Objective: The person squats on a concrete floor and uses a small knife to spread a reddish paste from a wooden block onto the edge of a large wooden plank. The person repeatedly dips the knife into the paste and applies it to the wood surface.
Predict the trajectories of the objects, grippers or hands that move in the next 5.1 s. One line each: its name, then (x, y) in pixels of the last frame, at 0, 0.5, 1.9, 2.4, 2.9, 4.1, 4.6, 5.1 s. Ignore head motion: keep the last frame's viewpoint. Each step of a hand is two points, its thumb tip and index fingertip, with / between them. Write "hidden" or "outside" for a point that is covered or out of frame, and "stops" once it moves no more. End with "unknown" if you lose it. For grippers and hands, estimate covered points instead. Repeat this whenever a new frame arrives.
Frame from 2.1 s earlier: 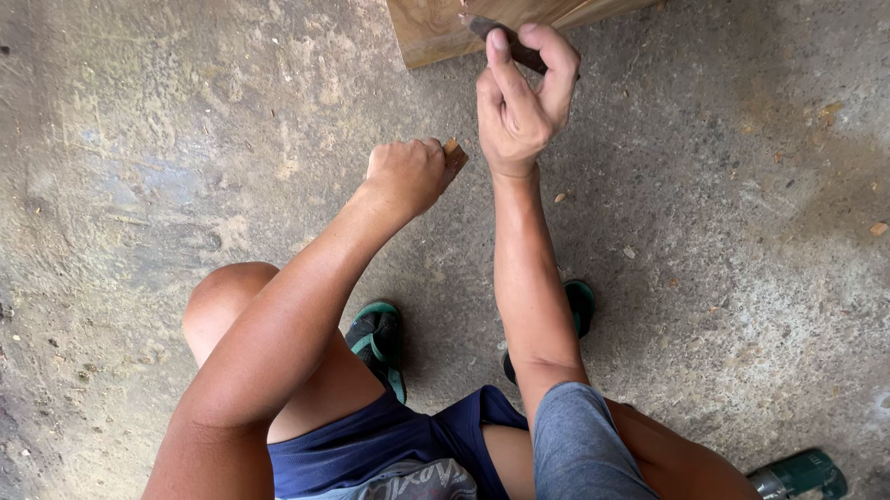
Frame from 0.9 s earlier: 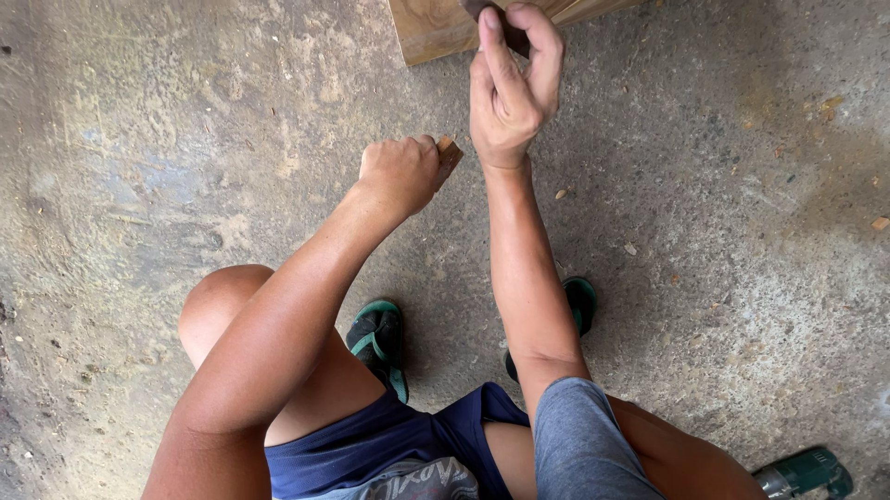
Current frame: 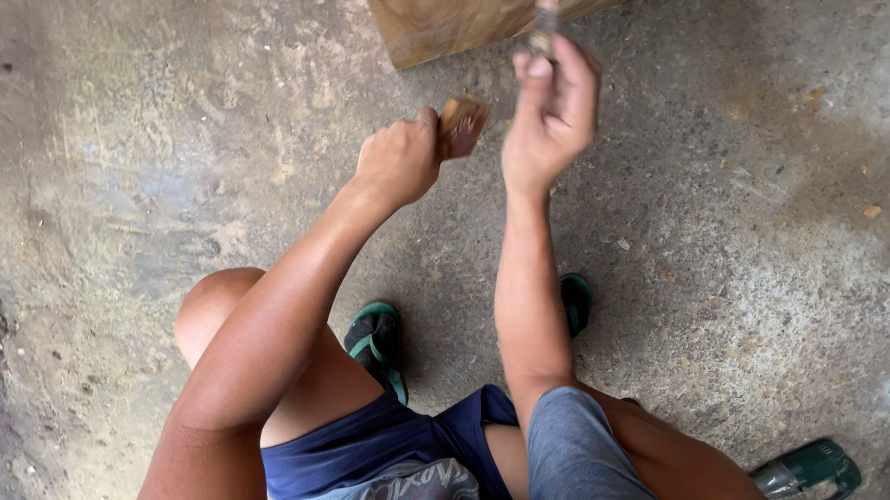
small wooden block with reddish paste: (462, 128) (508, 65) (460, 126) (451, 128) (456, 129) (455, 138) (453, 144) (457, 147)
small metal knife: (542, 33) (549, 104) (494, 38) (511, 27) (534, 40) (521, 32) (522, 33) (559, 92)
left hand: (435, 142)/(420, 127) (483, 98)/(470, 88) (424, 148)/(422, 134) (414, 149)/(414, 133) (415, 150)/(415, 133) (417, 158)/(415, 142) (416, 161)/(416, 146) (424, 160)/(421, 142)
right hand: (536, 66)/(548, 45) (554, 125)/(564, 97) (495, 59)/(497, 34) (486, 32)/(487, 14) (515, 40)/(505, 17) (500, 34)/(497, 19) (511, 43)/(507, 20) (564, 99)/(593, 65)

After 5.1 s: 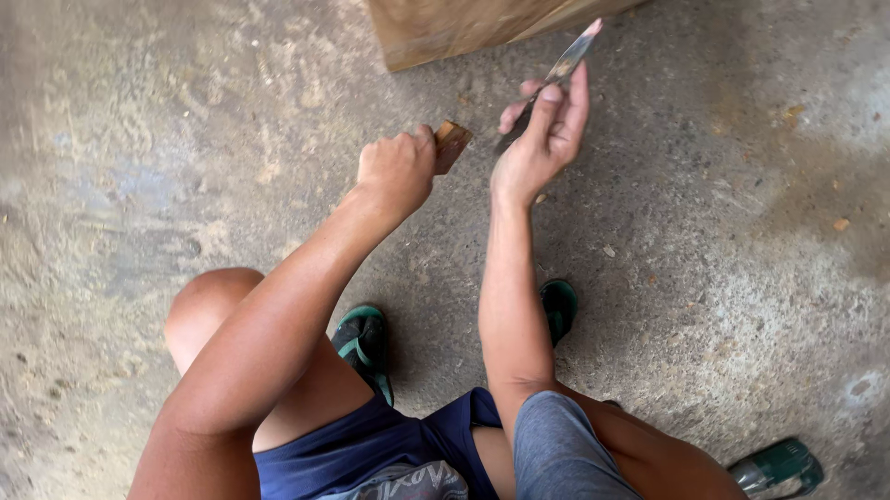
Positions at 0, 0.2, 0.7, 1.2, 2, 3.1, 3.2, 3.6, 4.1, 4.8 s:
small wooden block with reddish paste: (449, 146) (452, 153) (465, 168) (542, 173) (469, 130) outside (682, 2) (682, 232) (673, 185) (677, 184)
small metal knife: (548, 87) (562, 105) (557, 181) (792, 350) (663, 193) (555, 63) (560, 56) (555, 35) (568, 30) (584, 27)
left hand: (417, 159)/(414, 142) (416, 166)/(416, 150) (451, 187)/(452, 168) (512, 170)/(513, 155) (443, 144)/(426, 141) (633, 59)/(606, 47) (649, 58)/(627, 45) (644, 248)/(620, 220) (639, 212)/(620, 180) (640, 209)/(634, 186)
right hand: (553, 94)/(580, 61) (573, 101)/(571, 70) (529, 172)/(525, 158) (697, 336)/(727, 285) (642, 196)/(660, 188) (549, 65)/(559, 56) (553, 62)/(561, 57) (566, 35)/(575, 21) (580, 27)/(594, 12) (565, 33)/(598, 25)

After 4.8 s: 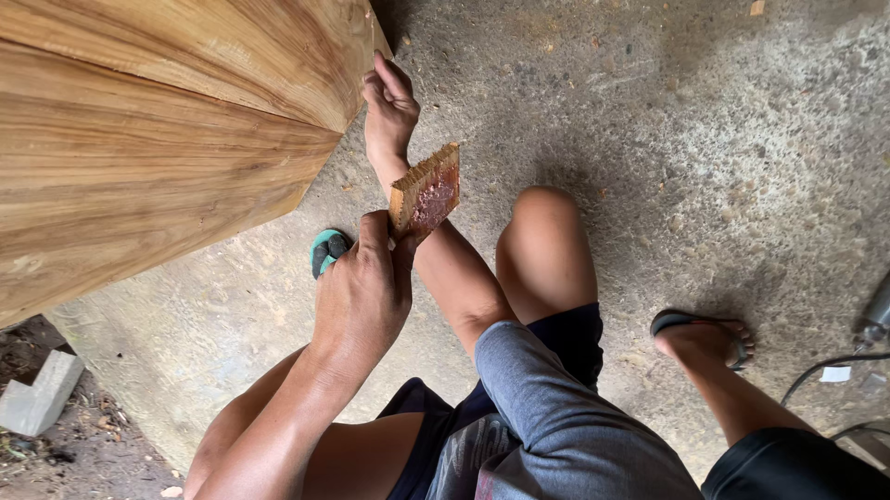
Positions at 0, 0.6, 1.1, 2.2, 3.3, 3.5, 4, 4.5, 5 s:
small wooden block with reddish paste: (426, 194) (428, 193) (436, 198) (436, 195) (436, 196) (431, 199) (429, 202) (368, 187) (359, 182)
small metal knife: (374, 67) (368, 63) (369, 41) (367, 47) (358, 65) (363, 77) (350, 86) (454, 146) (454, 137)
left hand: (407, 239)/(385, 229) (410, 238)/(389, 225) (418, 239)/(395, 225) (413, 242)/(392, 225) (410, 242)/(392, 225) (410, 239)/(390, 221) (403, 240)/(387, 231) (343, 237)/(330, 222) (348, 230)/(331, 210)
right hand: (368, 81)/(380, 58) (372, 72)/(378, 49) (358, 64)/(366, 44) (360, 69)/(374, 40) (358, 73)/(370, 47) (367, 70)/(375, 48) (358, 82)/(361, 59) (432, 131)/(438, 127) (430, 127)/(432, 130)

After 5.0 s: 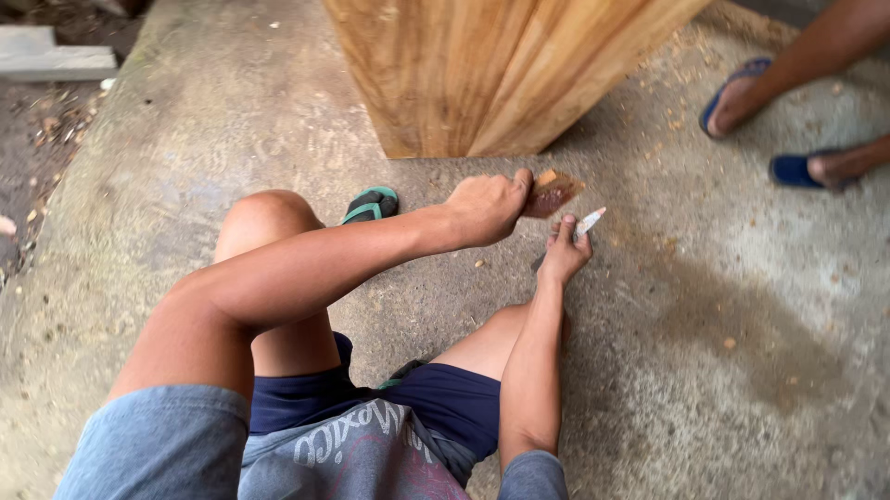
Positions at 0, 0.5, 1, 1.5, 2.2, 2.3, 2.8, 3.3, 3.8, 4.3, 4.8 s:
small wooden block with reddish paste: (551, 193) (478, 196) (402, 159) (330, 64) (354, 2) outside outside outside outside (373, 6) (385, 12)
small metal knife: (570, 237) (559, 223) (570, 226) (536, 216) (434, 173) (424, 146) (422, 96) (408, 66) (403, 69) (406, 131) (402, 98)
left hand: (506, 205)/(512, 184) (460, 201)/(450, 204) (382, 153)/(385, 170) (315, 72)/(328, 86) (356, 10)/(373, 17) (356, 5)/(370, 9) (364, 3)/(367, 4) (377, 5)/(378, 12) (378, 6)/(380, 10) (382, 9)/(386, 14) (396, 15)/(395, 23)
right hand: (567, 217)/(563, 220) (559, 212)/(557, 203) (578, 206)/(569, 198) (538, 210)/(539, 198) (437, 167)/(443, 156) (428, 142)/(435, 132) (422, 96)/(434, 90) (408, 66)/(420, 75) (403, 69)/(413, 78) (407, 132)/(419, 127) (404, 99)/(414, 96)

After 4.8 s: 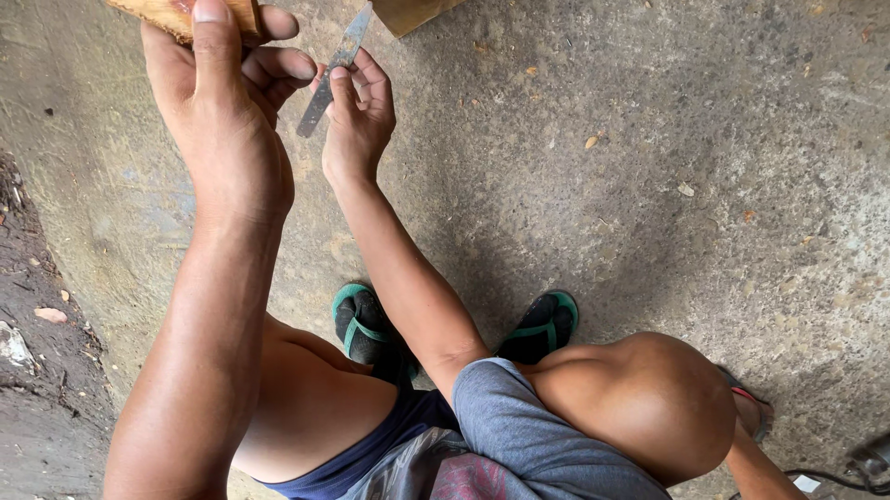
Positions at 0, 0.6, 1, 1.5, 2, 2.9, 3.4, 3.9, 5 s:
small metal knife: (335, 69) (340, 63) (356, 68) (335, 55) (379, 50) (388, 31) (379, 17) (379, 21) (384, 15)
right hand: (339, 71)/(350, 51) (344, 63)/(356, 44) (357, 73)/(370, 52) (329, 67)/(339, 48) (372, 74)/(377, 55) (377, 59)/(390, 37) (369, 30)/(378, 12) (373, 36)/(379, 18) (376, 32)/(380, 16)

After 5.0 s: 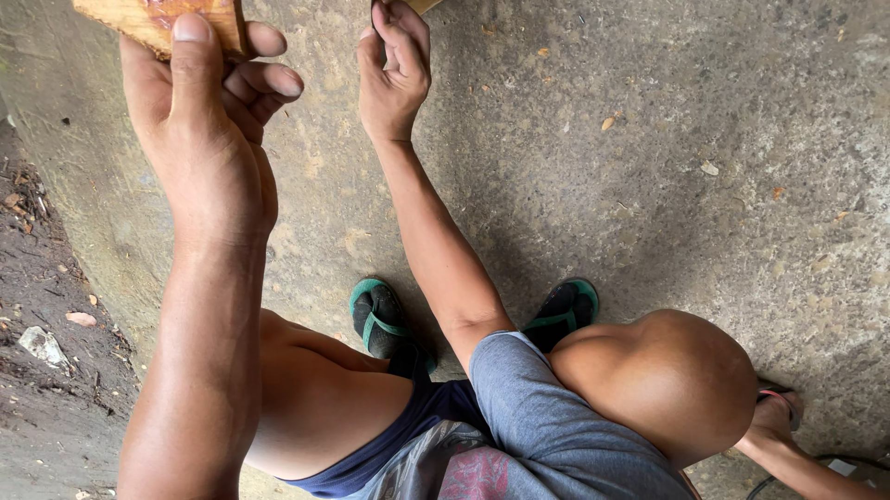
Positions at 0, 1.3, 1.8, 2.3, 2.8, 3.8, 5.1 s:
small wooden block with reddish paste: (163, 17) outside outside outside outside outside outside
small metal knife: (373, 14) (394, 78) (396, 68) (374, 36) (370, 26) (375, 35) (370, 25)
left hand: (180, 34)/(203, 19) (203, 10)/outside (244, 42)/(247, 25) outside outside outside outside
right hand: (367, 32)/(369, 16) (385, 73)/(394, 52) (391, 86)/(408, 67) (381, 28)/(383, 21) (373, 17)/(374, 11) (371, 29)/(379, 6) (370, 24)/(373, 1)

